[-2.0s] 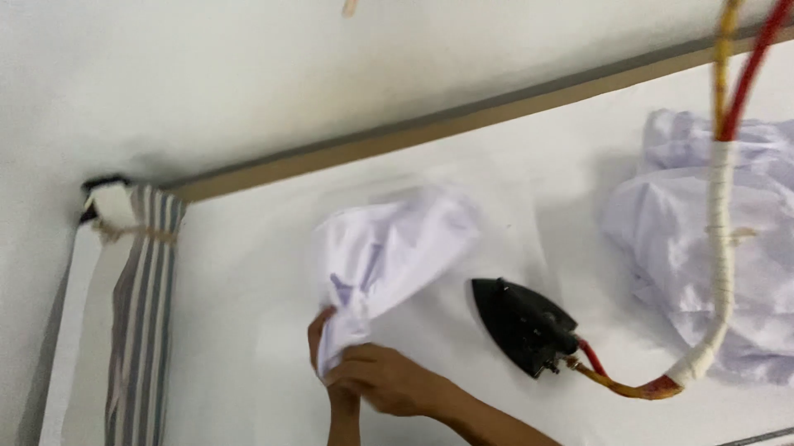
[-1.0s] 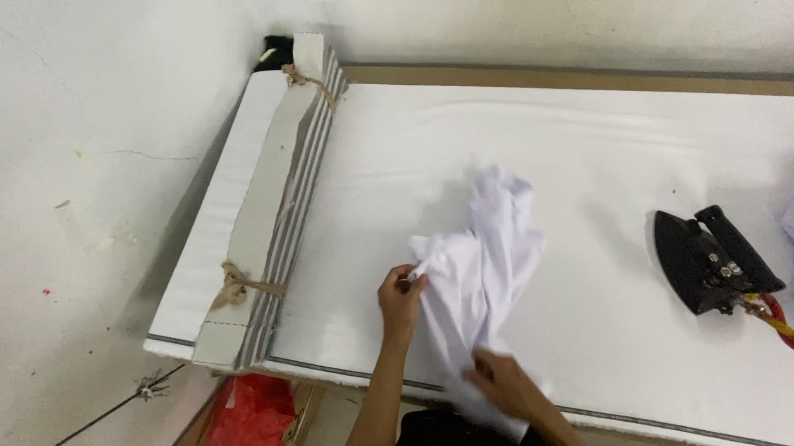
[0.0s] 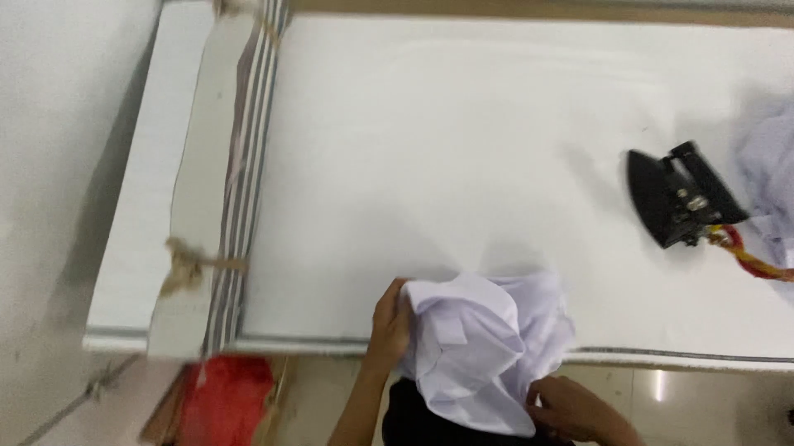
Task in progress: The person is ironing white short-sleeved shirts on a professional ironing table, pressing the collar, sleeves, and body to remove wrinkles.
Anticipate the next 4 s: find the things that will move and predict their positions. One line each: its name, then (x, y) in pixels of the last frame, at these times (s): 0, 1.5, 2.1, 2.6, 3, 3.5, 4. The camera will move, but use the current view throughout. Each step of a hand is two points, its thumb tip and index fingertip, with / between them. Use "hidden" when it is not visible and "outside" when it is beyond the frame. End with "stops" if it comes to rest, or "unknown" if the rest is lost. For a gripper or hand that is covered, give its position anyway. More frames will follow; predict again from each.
white short-sleeved shirt: (481, 347) outside outside outside outside (544, 431) (542, 426)
left hand: (414, 294)/(423, 293) outside/(481, 431) outside/(513, 432) outside/(515, 437) outside (530, 439)/(525, 442) (475, 422)/(480, 429)
right hand: (534, 395)/(534, 395) (564, 431)/(557, 405) outside/(589, 440) outside (587, 445)/(570, 405) (561, 413)/(564, 411) (599, 404)/(600, 402)

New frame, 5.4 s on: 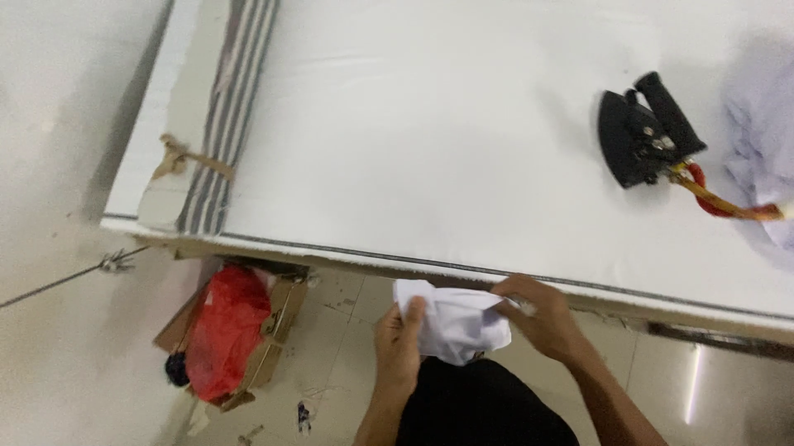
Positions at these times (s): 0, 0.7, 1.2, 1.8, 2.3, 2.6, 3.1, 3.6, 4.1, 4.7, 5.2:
white short-sleeved shirt: (454, 320) (453, 320) (454, 317) (449, 308) (433, 236) (433, 230) (426, 226) (419, 254) (350, 240) (349, 211) (391, 216)
left hand: (420, 303)/(435, 315) (403, 325)/(410, 301) (403, 316)/(411, 299) (347, 312)/(357, 305) (381, 182)/(365, 186) (387, 188)/(378, 193) (366, 191)/(371, 194) (322, 260)/(328, 261) (357, 191)/(354, 161) (391, 138)/(387, 138) (374, 144)/(376, 161)
right hand: (494, 303)/(490, 298) (505, 270)/(503, 253) (494, 265)/(482, 270) (537, 296)/(561, 285) (532, 196)/(539, 203) (483, 187)/(494, 194) (516, 182)/(504, 197) (515, 257)/(497, 231) (500, 256)/(496, 264) (417, 209)/(430, 198) (526, 219)/(540, 218)

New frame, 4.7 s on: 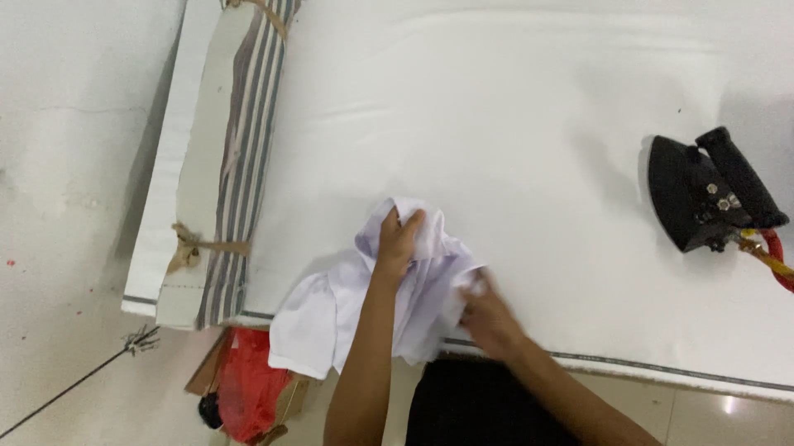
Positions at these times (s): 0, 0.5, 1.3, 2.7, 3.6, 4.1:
white short-sleeved shirt: (378, 291) (423, 287) (425, 274) (415, 276) stops
left hand: (421, 206)/(414, 201) (400, 203)/(403, 217) (427, 189)/(417, 195) (508, 233)/(518, 214) stops
right hand: (454, 295)/(466, 271) (577, 297)/(594, 295) (577, 279)/(564, 280) (583, 258)/(581, 250) (565, 254)/(564, 248) (652, 271)/(655, 273)

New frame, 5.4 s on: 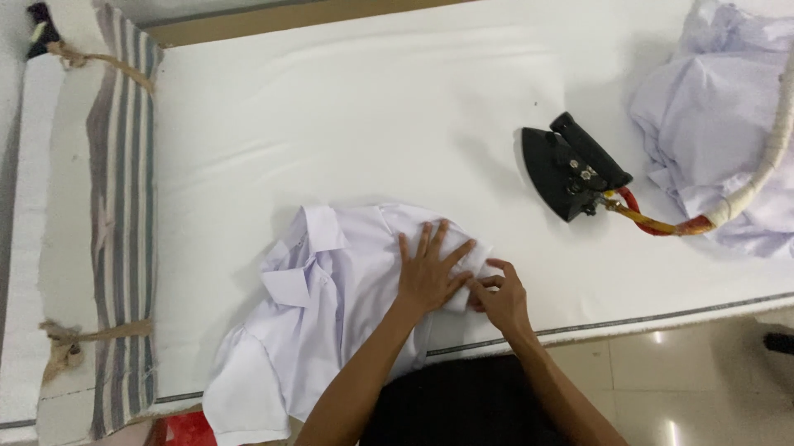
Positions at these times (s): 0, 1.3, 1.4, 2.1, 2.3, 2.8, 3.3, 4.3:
white short-sleeved shirt: (354, 304) (360, 298) (355, 310) (331, 302) (333, 296) (345, 296) (352, 296) (413, 292)
black steam iron with hose: (571, 168) (515, 212) (490, 247) (400, 233) (366, 209) (445, 285) (503, 261) (530, 137)
left hand: (472, 272)/(473, 240) (362, 260)/(351, 246) (343, 253)/(327, 241) (322, 213)/(316, 210) (314, 214)/(304, 209) (391, 212)/(374, 171) (314, 247)/(301, 234) (452, 330)/(460, 307)
right hand: (471, 282)/(492, 261) (494, 208)/(510, 199) (466, 239)/(486, 234) (362, 229)/(392, 220) (332, 199)/(360, 191) (415, 287)/(438, 276) (473, 241)/(497, 245) (485, 292)/(478, 284)

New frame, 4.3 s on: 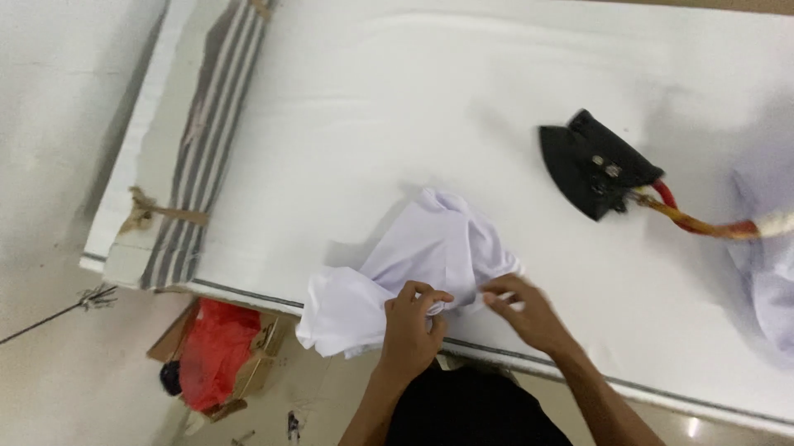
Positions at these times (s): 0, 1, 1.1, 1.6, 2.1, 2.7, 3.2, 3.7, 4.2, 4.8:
white short-sleeved shirt: (416, 270) (547, 417) (572, 355) (504, 303) (508, 292) (492, 307) (470, 307) (467, 299) (455, 296) (460, 297)
black steam iron with hose: (595, 167) (595, 167) (595, 167) (595, 167) (595, 167) (519, 200) (488, 182) (492, 170) (488, 161) (356, 275)
left hand: (435, 316)/(451, 299) (412, 374)/(406, 351) (392, 307)/(389, 306) (480, 241)/(473, 231) (477, 222)/(458, 219) (381, 309)/(376, 310) (369, 296)/(349, 273) (363, 308)/(323, 265) (377, 332)/(372, 323) (381, 338)/(377, 339)

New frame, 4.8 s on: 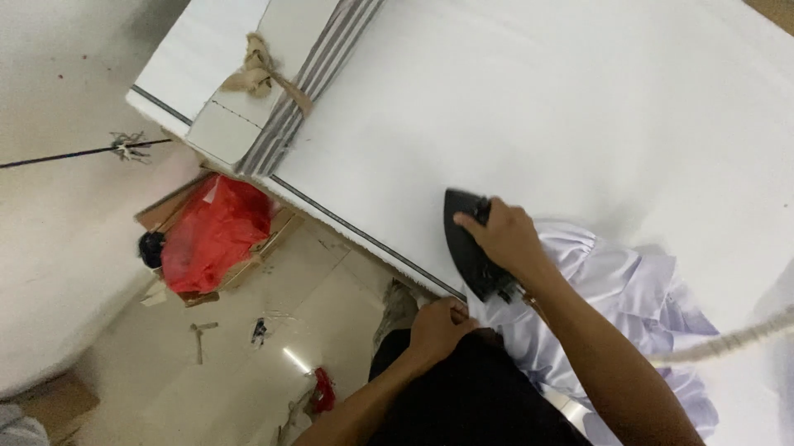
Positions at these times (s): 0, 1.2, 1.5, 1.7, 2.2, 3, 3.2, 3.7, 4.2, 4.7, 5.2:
white short-sleeved shirt: (589, 310) (608, 321) (609, 322) (616, 326) (616, 311) (612, 326) (613, 347) (589, 320) (551, 261) (548, 265) (549, 269)
black steam iron with hose: (481, 244) (615, 284) (566, 342) (582, 291) (621, 171) (670, 120) stops
left hand: (479, 316)/(463, 311) (529, 250)/(514, 231) (586, 248)/(575, 224) (593, 229)/(571, 222) (570, 223)/(558, 223) (586, 244)/(580, 236) (528, 243)/(525, 237) (476, 176)/(468, 169) (435, 171)/(426, 157) (437, 261)/(427, 259) (432, 276)/(417, 284)
right hand: (453, 219)/(486, 221) (633, 285)/(634, 313) (576, 314)/(580, 329) (594, 264)/(603, 286) (634, 131)/(645, 150) (675, 390)/(690, 372) (694, 414)/(706, 416) (755, 338)/(764, 370) (667, 346)/(669, 356) (613, 362)/(610, 376) (626, 382)/(638, 390)

